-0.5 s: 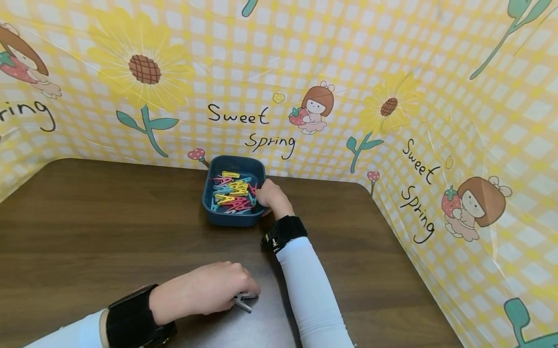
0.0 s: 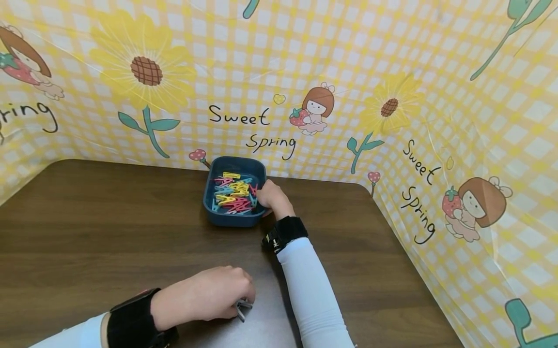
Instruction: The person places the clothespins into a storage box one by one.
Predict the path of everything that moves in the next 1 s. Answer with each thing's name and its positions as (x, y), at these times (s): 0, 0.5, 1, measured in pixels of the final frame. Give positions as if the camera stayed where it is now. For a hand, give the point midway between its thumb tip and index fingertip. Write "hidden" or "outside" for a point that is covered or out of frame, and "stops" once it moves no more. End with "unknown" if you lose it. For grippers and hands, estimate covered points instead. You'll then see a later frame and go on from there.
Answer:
gray clothespin: (242, 307) (241, 278) hidden
left hand: (234, 309) (239, 280) unknown

